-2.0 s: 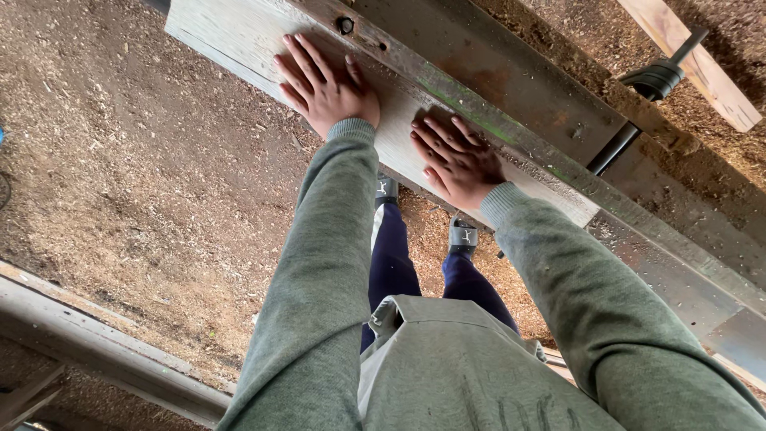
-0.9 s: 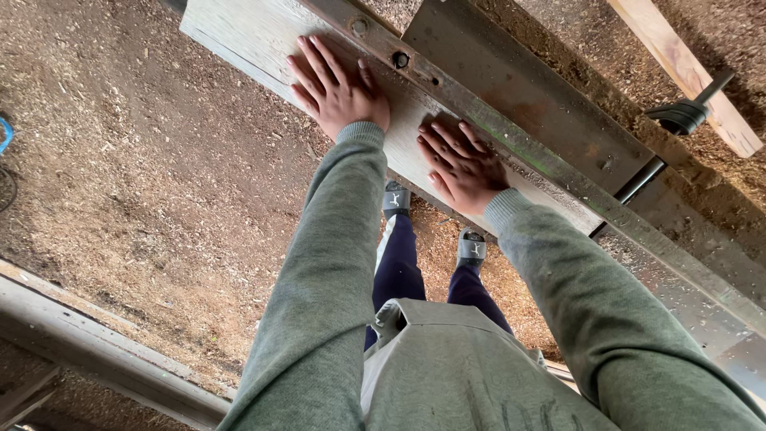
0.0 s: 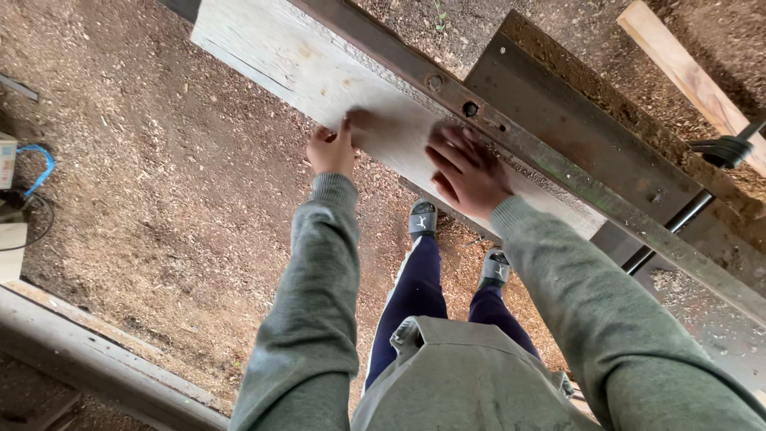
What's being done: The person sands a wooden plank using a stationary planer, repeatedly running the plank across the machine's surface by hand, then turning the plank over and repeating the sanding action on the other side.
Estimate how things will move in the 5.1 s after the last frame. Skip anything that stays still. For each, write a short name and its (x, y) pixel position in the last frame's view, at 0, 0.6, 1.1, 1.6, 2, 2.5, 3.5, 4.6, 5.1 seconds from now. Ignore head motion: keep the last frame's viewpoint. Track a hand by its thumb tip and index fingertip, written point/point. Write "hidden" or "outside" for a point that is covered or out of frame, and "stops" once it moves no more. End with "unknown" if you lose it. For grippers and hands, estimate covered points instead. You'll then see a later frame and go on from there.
pale wide wooden plank: (395, 122) (380, 143) (452, 220) (573, 273) outside outside outside outside outside
left hand: (347, 113)/(331, 130) (287, 109)/(304, 124) (412, 209)/(423, 205) (564, 326)/(560, 280) outside outside outside outside/(746, 345) (750, 317)/(690, 293)
right hand: (429, 181)/(426, 147) (468, 192)/(474, 187) (559, 283)/(550, 272) (673, 364)/(668, 354) outside outside outside outside outside

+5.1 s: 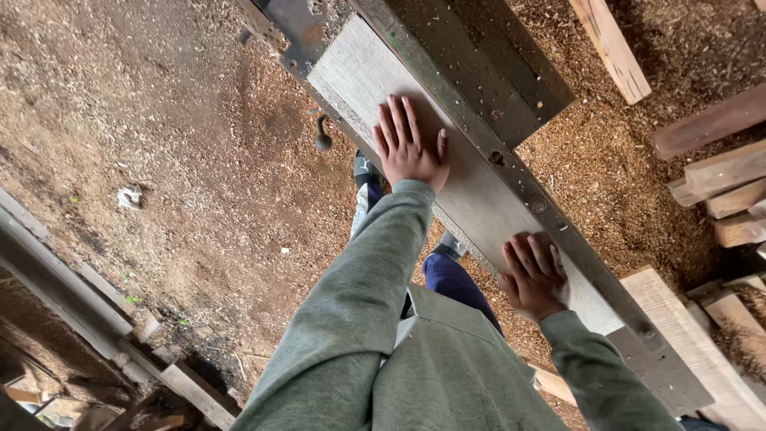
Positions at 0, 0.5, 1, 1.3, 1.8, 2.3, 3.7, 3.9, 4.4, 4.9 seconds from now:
pale wide wooden plank: (457, 182) (456, 153) (448, 140) (450, 136) (449, 128) (442, 122) (426, 102) (426, 101) (425, 96) (424, 90)
left hand: (441, 129)/(399, 97) (439, 98)/(400, 66) (434, 80)/(395, 47) (433, 77)/(394, 43) (426, 66)/(386, 34) (422, 56)/(383, 26) (404, 34)/(367, 2) (404, 32)/outside (403, 25)/outside (400, 16)/outside
right hand: (501, 278)/(506, 247) (497, 251)/(502, 218) (493, 237)/(497, 205) (491, 235)/(495, 204) (488, 227)/(492, 196) (487, 220)/(493, 185) (473, 201)/(479, 167) (471, 199)/(478, 165) (470, 194)/(476, 160) (467, 188)/(473, 154)

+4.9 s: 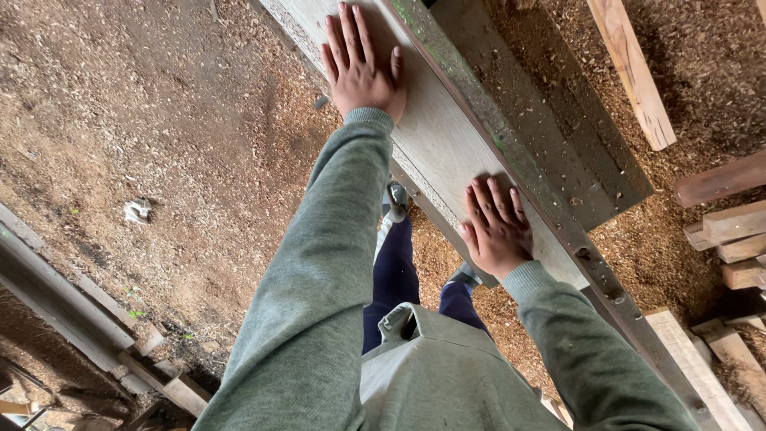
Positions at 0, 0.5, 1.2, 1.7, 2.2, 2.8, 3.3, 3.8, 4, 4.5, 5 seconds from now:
pale wide wooden plank: (420, 122) (420, 119) (420, 117) (419, 114) (419, 113) (418, 107) (417, 100) (417, 96) (413, 93) (413, 90) (414, 85)
left hand: (396, 43)/(353, 5) (397, 39)/(352, 2) (391, 35)/(349, 2) (391, 33)/(351, 5) (391, 32)/(350, 4) (391, 27)/outside (386, 18)/outside (384, 15)/outside (386, 9)/outside (383, 5)/outside (382, 0)/outside
right hand: (463, 225)/(470, 189) (463, 222)/(470, 186) (462, 219)/(469, 181) (461, 216)/(467, 180) (460, 215)/(467, 178) (459, 214)/(465, 176) (455, 208)/(462, 170) (456, 205)/(462, 167) (455, 204)/(461, 164) stops

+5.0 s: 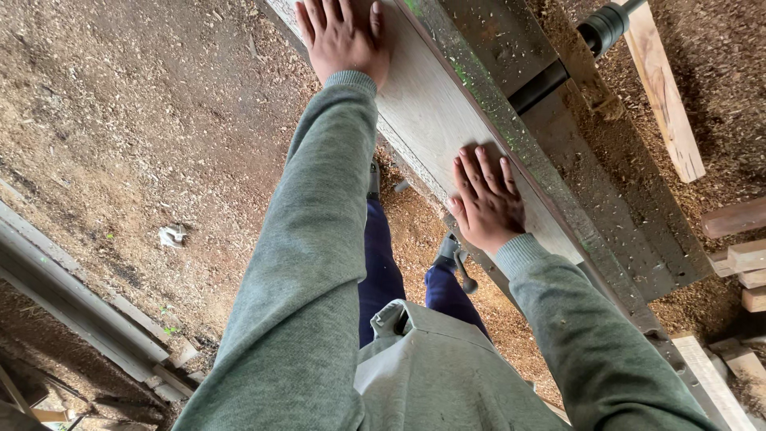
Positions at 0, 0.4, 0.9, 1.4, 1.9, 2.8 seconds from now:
pale wide wooden plank: (409, 86) (408, 84) (406, 78) (404, 72) (399, 64) (392, 50)
left hand: (376, 5)/outside (374, 7)/outside (368, 15)/outside (361, 11)/outside (360, 9)/outside outside

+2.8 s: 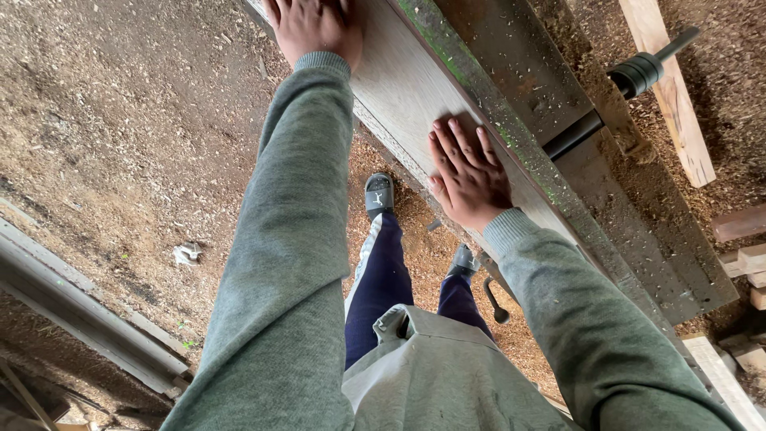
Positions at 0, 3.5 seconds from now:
pale wide wooden plank: (385, 63) (344, 14)
left hand: (341, 5)/outside outside
right hand: (429, 178)/(432, 135) (390, 120)/(392, 66)

